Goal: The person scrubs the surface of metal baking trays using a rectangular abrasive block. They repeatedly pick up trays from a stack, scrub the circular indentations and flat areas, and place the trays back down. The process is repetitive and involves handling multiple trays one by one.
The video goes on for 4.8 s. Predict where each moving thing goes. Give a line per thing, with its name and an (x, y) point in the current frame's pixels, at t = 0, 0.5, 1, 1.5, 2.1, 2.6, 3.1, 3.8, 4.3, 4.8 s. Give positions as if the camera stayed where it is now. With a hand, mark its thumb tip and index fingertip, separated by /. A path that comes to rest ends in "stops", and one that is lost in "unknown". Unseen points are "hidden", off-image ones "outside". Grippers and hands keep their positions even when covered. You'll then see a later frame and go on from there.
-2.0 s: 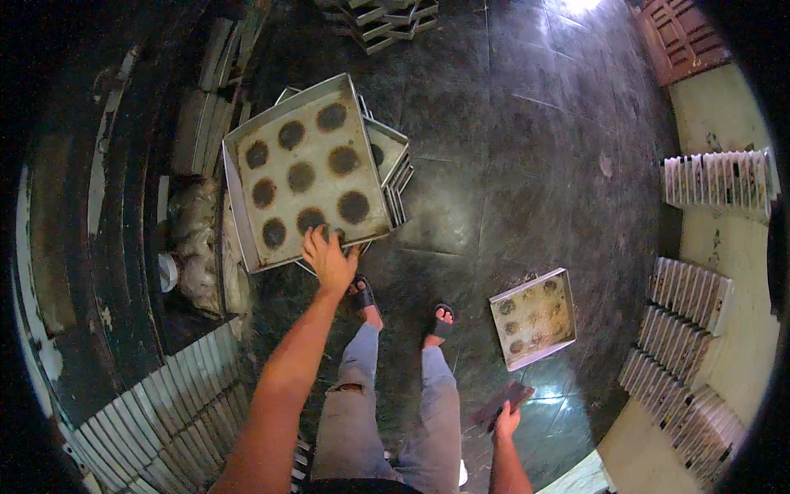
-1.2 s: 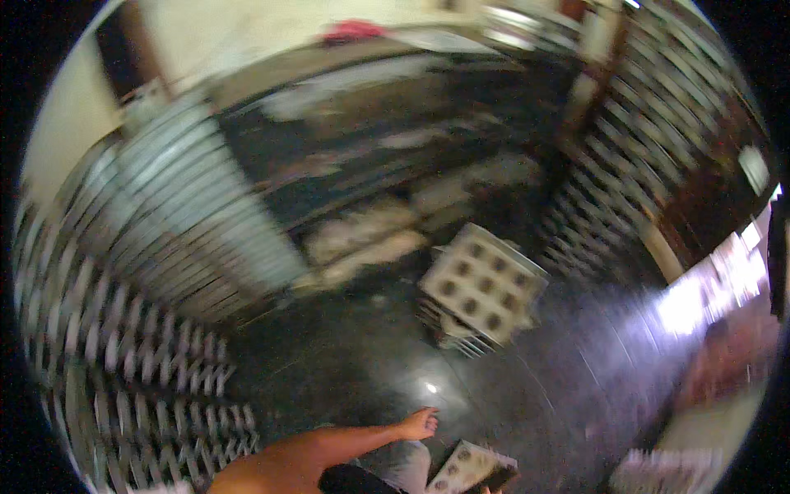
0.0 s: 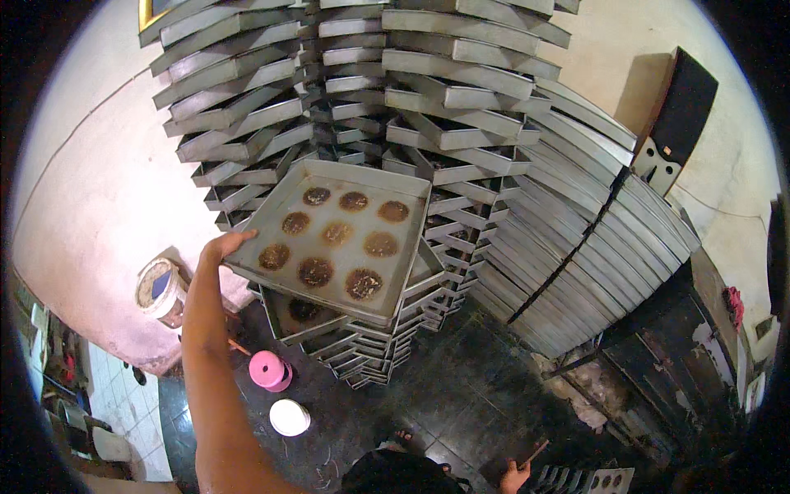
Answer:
rectangular metal scraper with wooden grip: (533, 454) (541, 432) outside outside (515, 473) (546, 447) (565, 445) (615, 454) (595, 480) (573, 478)
square metal baking tray with nine brown marks: (336, 233) (410, 251) (547, 451) (520, 452) (540, 464) (537, 488) (531, 479) (521, 473) (534, 470) (531, 477)
left hand: (257, 231)/(251, 246) (282, 292)/(284, 308) (494, 420)/(487, 408) (541, 365)/(536, 375) (531, 389)/(552, 391) (530, 411)/(564, 416) (532, 399)/(569, 406) (535, 395)/(564, 407) (538, 396)/(572, 398) (537, 412)/(568, 412)
right hand: (509, 459)/(520, 452) (553, 441)/(547, 430) outside outside outside/(529, 487) (524, 464)/(567, 453) (553, 461)/(595, 453) (578, 464)/(615, 459) (557, 493)/(596, 488) outside/(590, 491)

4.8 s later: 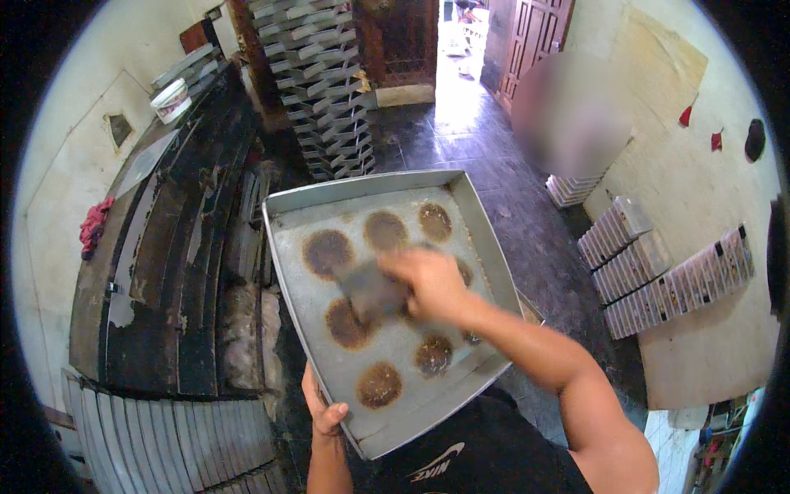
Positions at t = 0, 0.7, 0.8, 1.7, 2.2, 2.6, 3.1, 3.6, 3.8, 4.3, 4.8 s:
rectangular metal scraper with wooden grip: (383, 288) (457, 257) (453, 260) (434, 214) (401, 289) (441, 214) (437, 231) (438, 261) (399, 262) (408, 298) (401, 296)
square metal baking tray with nine brown marks: (401, 300) (415, 257) (414, 254) (428, 279) (406, 282) (412, 269) (409, 276) (400, 271) stops
left hand: (347, 408)/(323, 350) (370, 390)/(329, 337) (369, 390)/(328, 338) (365, 393)/(330, 339) (358, 383)/(329, 335) (371, 380)/(334, 331) (365, 380)/(328, 331) (361, 380)/(318, 337) (369, 369)/(340, 323) (349, 362)/(339, 323) (353, 348)/(353, 309)
right hand: (413, 287)/(386, 255) (483, 285)/(465, 251) (479, 281)/(461, 246) (457, 228)/(442, 200) (429, 280)/(418, 259) (441, 229)/(445, 221) (437, 247)/(443, 242) (440, 282)/(442, 262) (411, 279)/(408, 247) (432, 295)/(413, 283) (426, 309)/(419, 285)

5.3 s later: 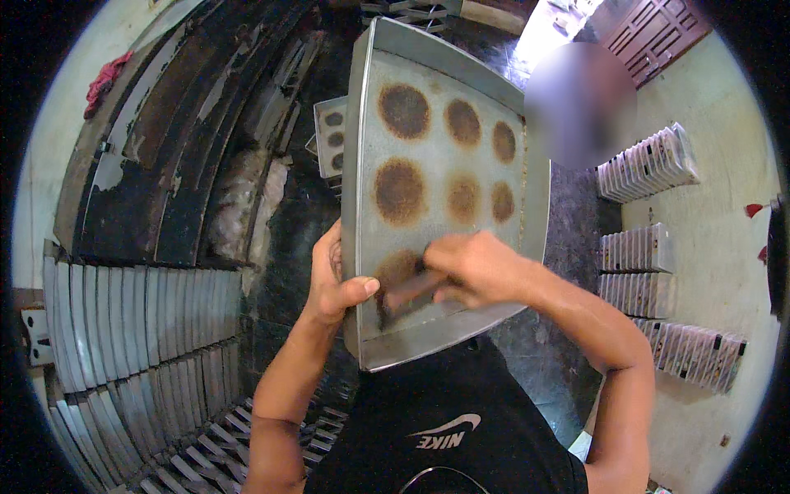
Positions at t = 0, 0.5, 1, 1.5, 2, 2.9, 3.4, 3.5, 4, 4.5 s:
rectangular metal scraper with wooden grip: (417, 288) (557, 188) (533, 208) (531, 208) (465, 135) (423, 218) (413, 230) (452, 205) (453, 188) (446, 194)
square metal baking tray with nine brown marks: (457, 199) (436, 184) (444, 120) (405, 158) (428, 176) (435, 154) (446, 154) (441, 154) (440, 165) (426, 173)
left hand: (373, 283)/(373, 213) (324, 273)/(329, 207) (215, 215)/(264, 155) (340, 227)/(322, 181) (374, 258)/(349, 180) (363, 246)/(347, 176) (375, 248)/(357, 181) (366, 245)/(355, 179) (367, 243)/(357, 182) (359, 250)/(347, 190)
right hand: (445, 295)/(441, 269) (561, 182)/(559, 179) (563, 199)/(541, 189) (549, 210)/(543, 198) (455, 127)/(468, 102) (423, 224)/(445, 182) (408, 243)/(436, 199) (435, 210)/(460, 177) (445, 185)/(471, 161) (440, 191)/(465, 165)

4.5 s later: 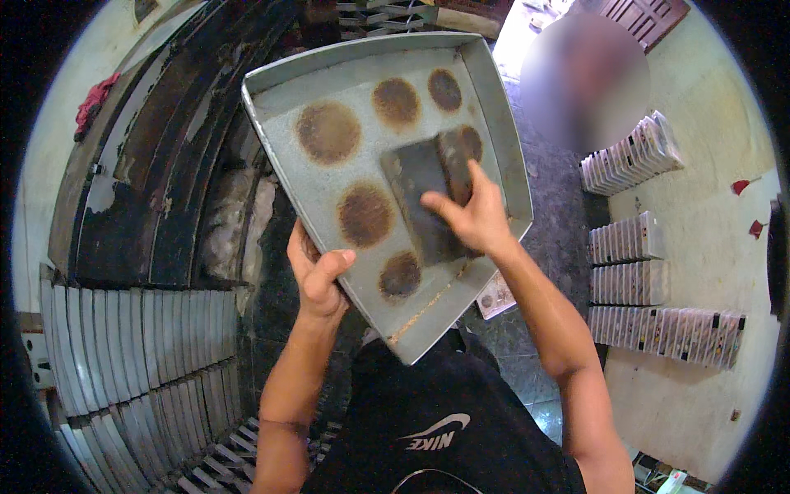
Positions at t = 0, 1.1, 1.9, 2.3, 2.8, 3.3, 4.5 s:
rectangular metal scraper with wooden grip: (432, 199) (437, 214) (450, 276) (555, 261) (502, 310) (497, 318) (525, 320)
square metal baking tray with nine brown marks: (411, 179) (420, 189) (452, 192) (504, 232) (479, 278) (475, 282) (503, 280)
left hand: (351, 256)/(337, 200) (334, 243)/(340, 195) (379, 227)/(382, 188) (452, 203)/(456, 204) (467, 241)/(463, 248) (456, 249)/(445, 260) (475, 243)/(460, 252)
right hand: (426, 196)/(449, 170) (449, 235)/(456, 204) (465, 274)/(467, 252) (572, 253)/(564, 254) (517, 311)/(505, 313) (510, 316)/(500, 324) (531, 318)/(524, 322)

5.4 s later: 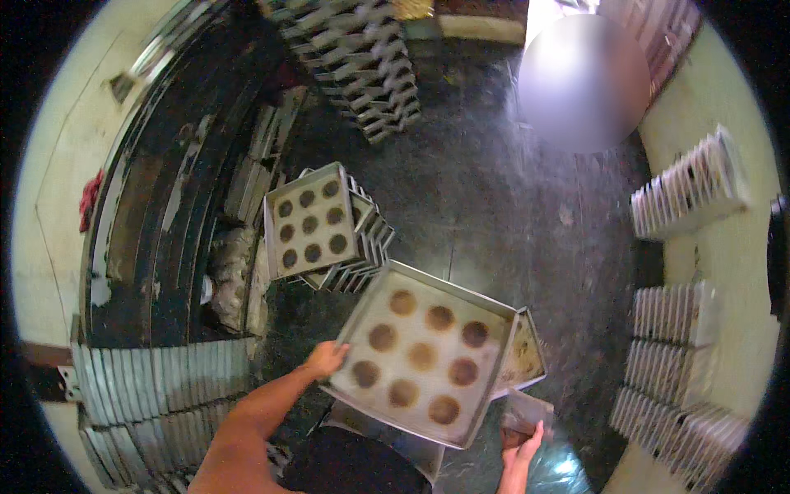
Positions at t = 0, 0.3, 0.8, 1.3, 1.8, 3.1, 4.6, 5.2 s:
rectangular metal scraper with wooden grip: (527, 417) (519, 417) (437, 389) (428, 417) (433, 405) (498, 342) (342, 475) (402, 478)
square metal baking tray with nine brown marks: (422, 356) (331, 265) (316, 210) (324, 213) (327, 217) hidden hidden hidden
left hand: (349, 347)/(344, 350) (273, 303)/(278, 311) (296, 255)/(300, 266) (317, 272)/(304, 265) (329, 280)/(324, 283) (338, 384)/(334, 388) outside outside
right hand: (543, 422)/(531, 413) (531, 417)/(521, 413) (451, 388)/(448, 390) (437, 418)/(434, 420) (443, 405)/(441, 409) (498, 341)/(502, 342) (348, 481)/(349, 470) (402, 474)/(386, 461)

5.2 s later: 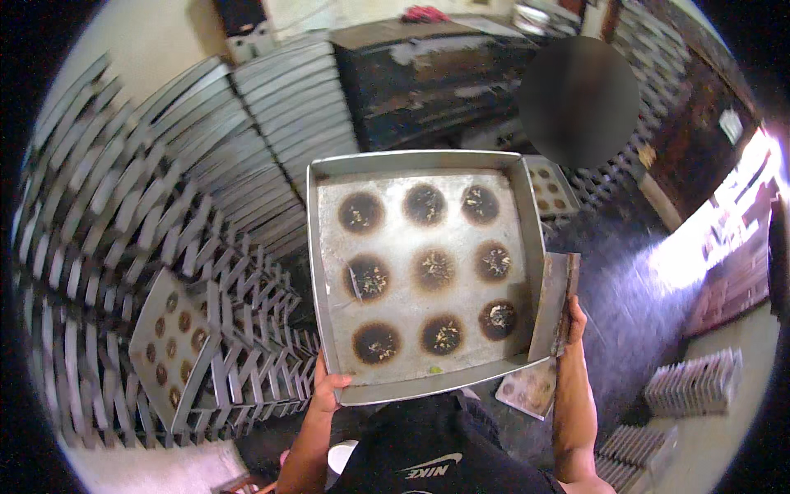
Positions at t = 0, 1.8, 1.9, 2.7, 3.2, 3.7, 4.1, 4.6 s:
rectangular metal scraper with wooden grip: (555, 306) (335, 271) (343, 209) (327, 283) (344, 312) (358, 257) (377, 209) (375, 210)
square metal baking tray with nine dark burnt marks: (432, 268) (357, 274) (356, 276) (371, 270) (401, 261) (398, 242) (385, 252) (373, 263)
left hand: (342, 380)/(337, 340) (257, 312)/(297, 261) (256, 310)/(297, 258) (258, 297)/(302, 247) (268, 281)/(315, 238) (267, 282)/(311, 221) (255, 284)/(300, 230) (253, 289)/(300, 235)
right hand: (573, 294)/(552, 289) (346, 303)/(336, 253) (361, 264)/(355, 207) (342, 298)/(338, 249) (339, 325)/(342, 284) (366, 295)/(369, 246) (390, 257)/(391, 207) (393, 255)/(396, 207)

